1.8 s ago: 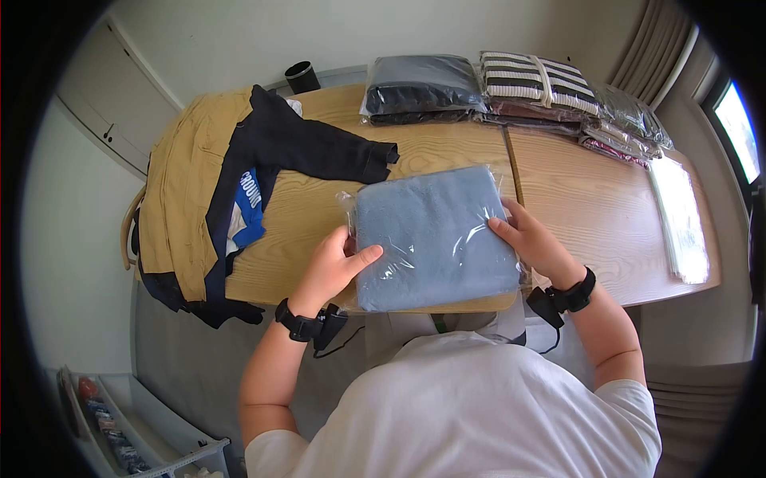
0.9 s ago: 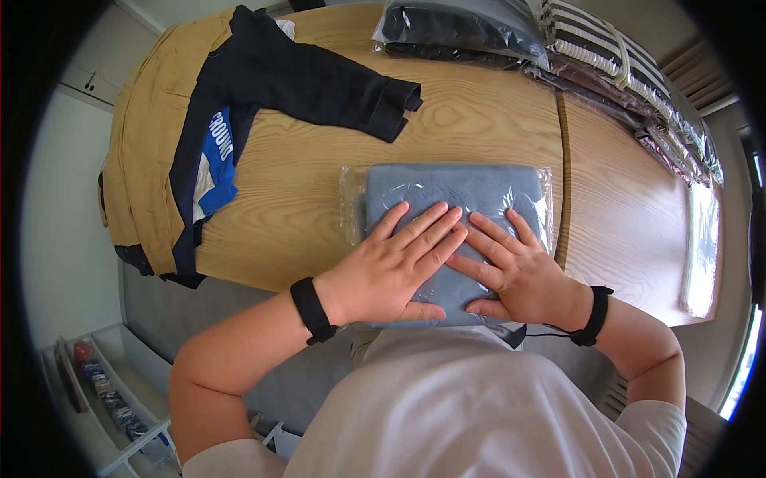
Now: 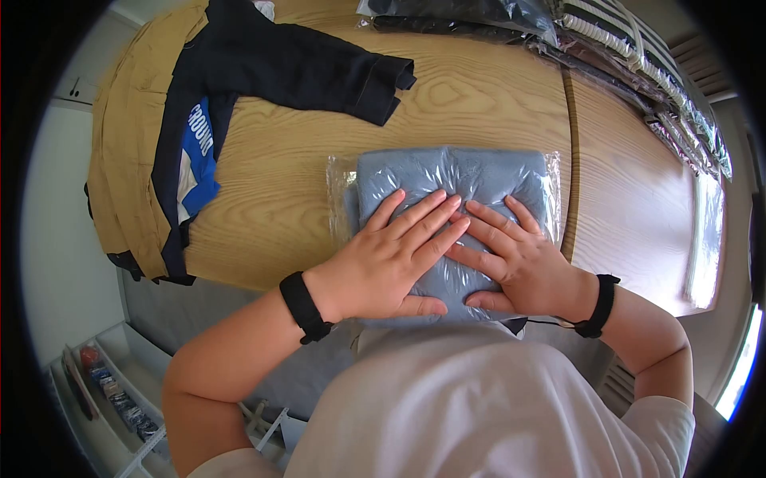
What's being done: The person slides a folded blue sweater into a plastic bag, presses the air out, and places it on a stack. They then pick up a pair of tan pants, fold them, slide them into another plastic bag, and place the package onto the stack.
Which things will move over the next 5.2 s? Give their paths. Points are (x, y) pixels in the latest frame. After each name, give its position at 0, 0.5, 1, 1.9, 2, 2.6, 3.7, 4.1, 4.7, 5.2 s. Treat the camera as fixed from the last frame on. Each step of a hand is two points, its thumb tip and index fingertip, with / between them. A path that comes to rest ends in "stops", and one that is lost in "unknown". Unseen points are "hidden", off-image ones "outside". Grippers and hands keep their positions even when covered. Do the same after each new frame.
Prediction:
blue sweater in plastic bag: (452, 232) (467, 269) (456, 242) (530, 197) (530, 213) outside outside stops
tan cargo pants: (134, 131) (134, 131) (134, 131) (134, 131) (134, 131) (134, 131) (134, 131) (128, 138) (112, 129) (322, 211)
left hand: (445, 311)/(460, 219) (424, 308)/(443, 216) (349, 242)/(330, 216) (382, 246)/(412, 220) (396, 254)/(413, 212) (349, 254)/(358, 253) (325, 256)/(354, 260) (153, 209)/(133, 210) (77, 197)/(85, 192) (435, 400)/(457, 326)
right hand: (469, 301)/(448, 249) (505, 306)/(503, 240) (504, 329)/(538, 253) (552, 314)/(550, 240) (573, 350)/(546, 242) outside (479, 49)/(492, 67) (475, 152)/(476, 164) (465, 161)/(465, 172) (438, 225)/(415, 222)

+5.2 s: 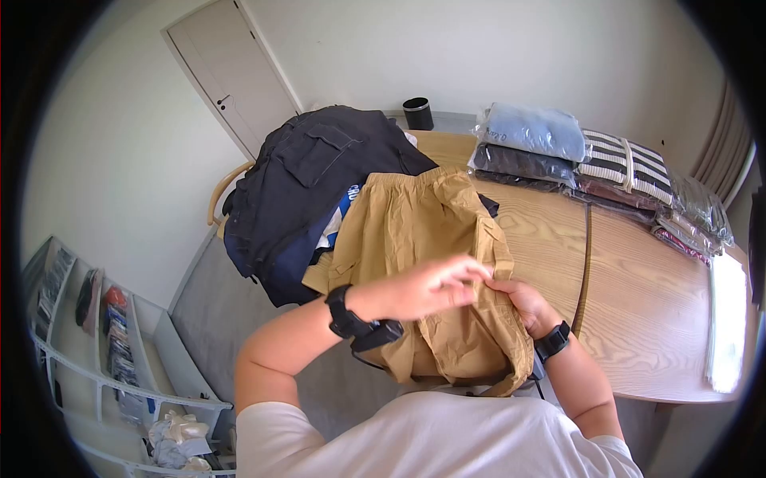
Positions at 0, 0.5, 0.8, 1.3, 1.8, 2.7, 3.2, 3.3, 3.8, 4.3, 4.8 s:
tan cargo pants: (425, 269) (427, 266) (436, 272) (621, 361) hidden (646, 462) (649, 465) (651, 468) (653, 475) (651, 468) (656, 473)
left hand: (473, 296)/(488, 279) (370, 194)/(371, 197) (383, 191)/(386, 193) (675, 273)/(679, 262) unknown
right hand: (489, 281)/(477, 281) (490, 283)/(477, 279) (493, 292)/(479, 287) (685, 399)/(693, 379) outside outside unknown

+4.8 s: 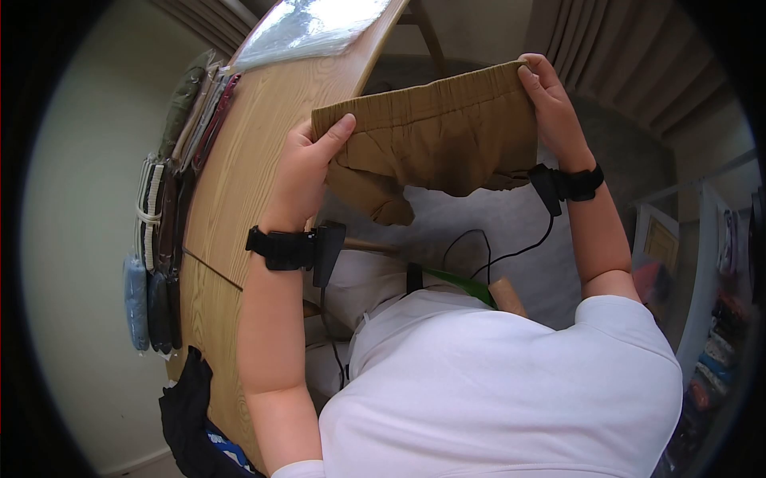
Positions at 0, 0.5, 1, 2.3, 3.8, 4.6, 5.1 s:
tan cargo pants: (429, 143) (427, 176) (415, 135) (374, 201) (282, 272) (314, 307) (286, 281)
left hand: (346, 114)/(358, 118) (355, 123)/(356, 135) (415, 164)/(403, 122) (366, 162)/(374, 126) (143, 230)/(129, 212) (217, 472)/(207, 466) (230, 422)/(226, 421)
right hand: (524, 69)/(514, 61) (469, 109)/(459, 114) (413, 138)/(407, 124) (486, 205)/(481, 189) (461, 210)/(458, 205) (341, 94)/(332, 82) (234, 190)/(229, 177)

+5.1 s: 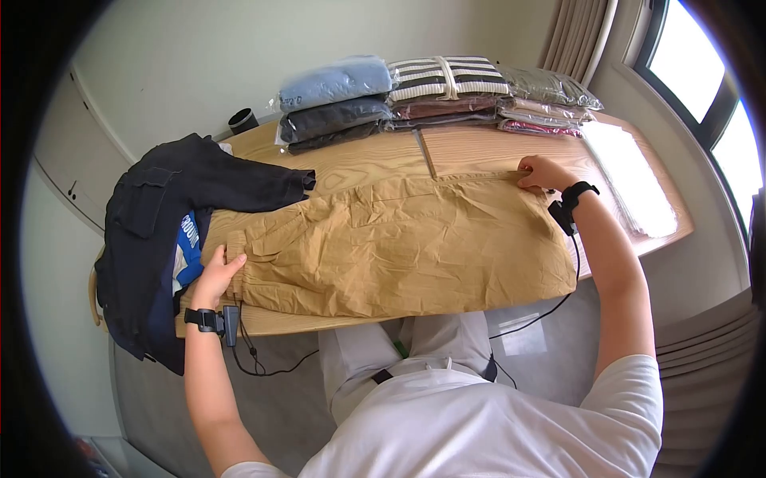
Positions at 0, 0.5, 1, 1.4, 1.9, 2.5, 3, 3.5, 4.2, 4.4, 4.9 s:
tan cargo pants: (407, 247) (398, 255) (396, 258) (396, 258) (392, 256) (398, 253) (425, 244) (426, 245) (438, 245) stops
left hand: (243, 255)/(234, 244) (242, 259)/(234, 244) (250, 250)/(245, 223) (227, 273)/(218, 267) (237, 270)/(229, 273) (241, 268)/(235, 270) (304, 230)/(293, 209) (313, 270)/(307, 245) (333, 257)/(320, 243) (336, 251)/(320, 241) (344, 252)/(320, 239)
right hand: (518, 183)/(521, 170) (537, 228)/(533, 209) (536, 256)/(544, 228) (396, 273)/(380, 244) (390, 285)/(378, 256) (307, 309)/(298, 271) (362, 226)/(352, 231) (373, 225)/(370, 223) (415, 233)/(430, 208) (419, 233)/(434, 207) (432, 228)/(444, 198)

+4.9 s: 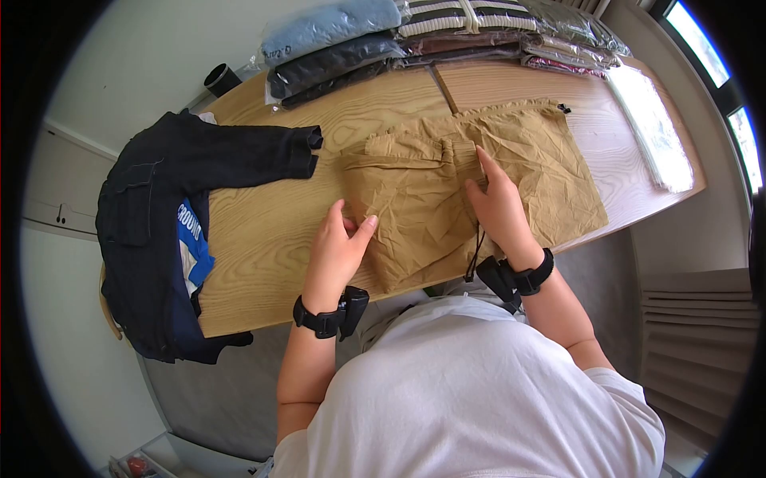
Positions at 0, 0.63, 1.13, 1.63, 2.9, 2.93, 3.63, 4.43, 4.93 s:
tan cargo pants: (464, 191) (469, 190) (515, 184) (519, 182) (519, 184) (519, 183) (538, 148) stops
clear plastic bag: hidden hidden hidden hidden hidden hidden hidden (656, 121) (691, 92)
left hand: (373, 220)/(340, 205) (379, 196)/(378, 186) (531, 119)/(535, 124) (535, 247)/(549, 204) (535, 148)/(540, 133) (538, 147)/(545, 134) (528, 216)/(547, 173) unknown
right hand: (468, 183)/(478, 149) (446, 241)/(449, 203) (529, 200)/(493, 183) (545, 200)/(517, 184) (558, 226)/(565, 198) (559, 226)/(567, 199) (635, 199)/(638, 182) (660, 148)/(662, 150) (698, 108)/(694, 107)

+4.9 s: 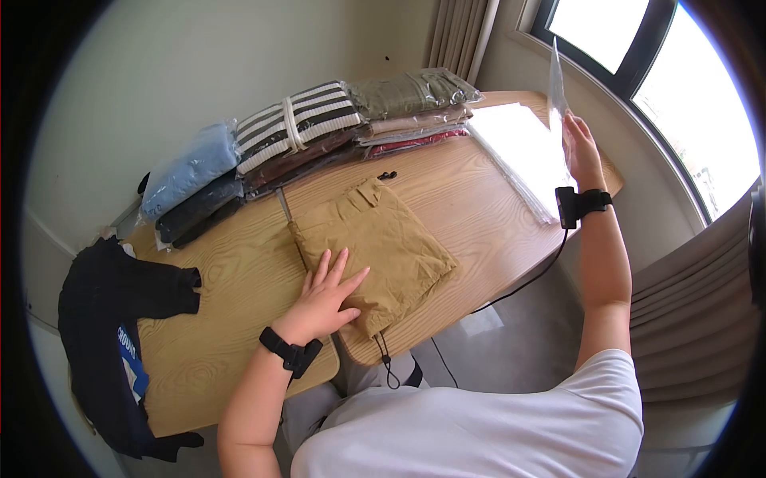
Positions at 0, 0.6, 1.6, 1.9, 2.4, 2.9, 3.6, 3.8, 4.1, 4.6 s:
tan cargo pants: (373, 255) (373, 255) (364, 258) (357, 265) (343, 285) (336, 306) (301, 360) (290, 373) (281, 383) (254, 360)
clear plastic bag: (557, 105) (197, 293) (219, 323) (202, 335) (189, 343) (187, 348) (176, 340) (175, 342) (176, 353) (167, 355)
left hand: (354, 316)/(366, 270) (189, 381)/(178, 346) (233, 389)/(210, 361) (222, 401)/(196, 381) (212, 396)/(191, 379) (244, 405)/(225, 384) (225, 406)/(211, 379) (221, 407)/(202, 375) (220, 403)/(199, 372) (220, 412)/(203, 385)
right hand: (568, 119)/(565, 120) (206, 340)/(212, 339) (394, 216)/(406, 219) (385, 227)/(391, 231) (383, 260)/(376, 263) (371, 279)/(357, 281) (319, 324)/(313, 324) (304, 342)/(297, 341) (291, 357)/(284, 356) (280, 338)/(274, 340)

